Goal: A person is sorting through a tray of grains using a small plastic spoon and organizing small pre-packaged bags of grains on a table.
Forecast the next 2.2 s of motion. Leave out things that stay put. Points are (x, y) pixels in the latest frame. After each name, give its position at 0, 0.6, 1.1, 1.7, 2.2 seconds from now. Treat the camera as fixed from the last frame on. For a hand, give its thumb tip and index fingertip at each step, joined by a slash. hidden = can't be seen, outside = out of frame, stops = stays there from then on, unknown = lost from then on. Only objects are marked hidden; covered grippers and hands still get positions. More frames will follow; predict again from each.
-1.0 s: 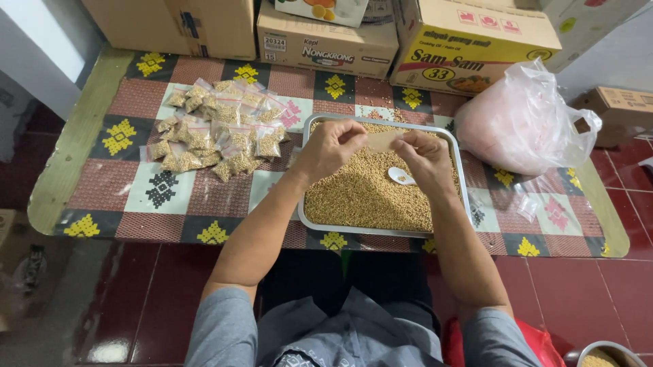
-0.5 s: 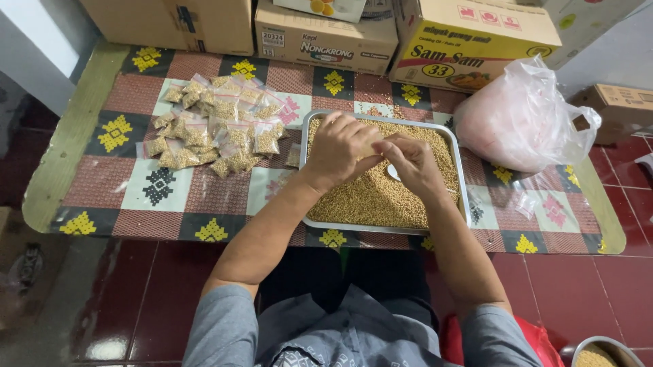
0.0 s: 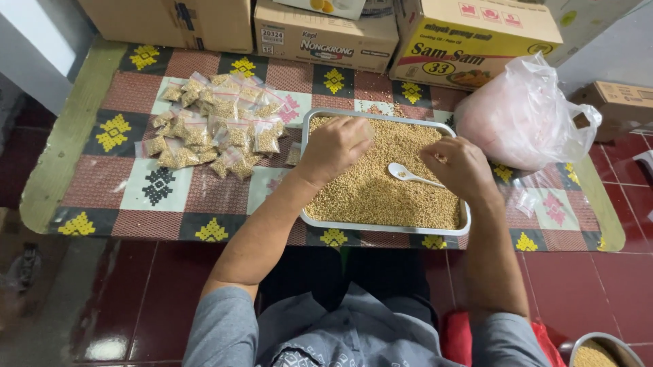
white plastic spoon: (410, 176) (426, 158) (406, 162) (407, 145) (403, 137)
left hand: (374, 139)/(370, 130) (374, 143)/(372, 128) (375, 153)/(374, 144) stops
right hand: (421, 157)/(421, 152) (438, 165)/(436, 159) (412, 165)/(409, 157) (421, 144)/(421, 140) (425, 136)/(427, 133)

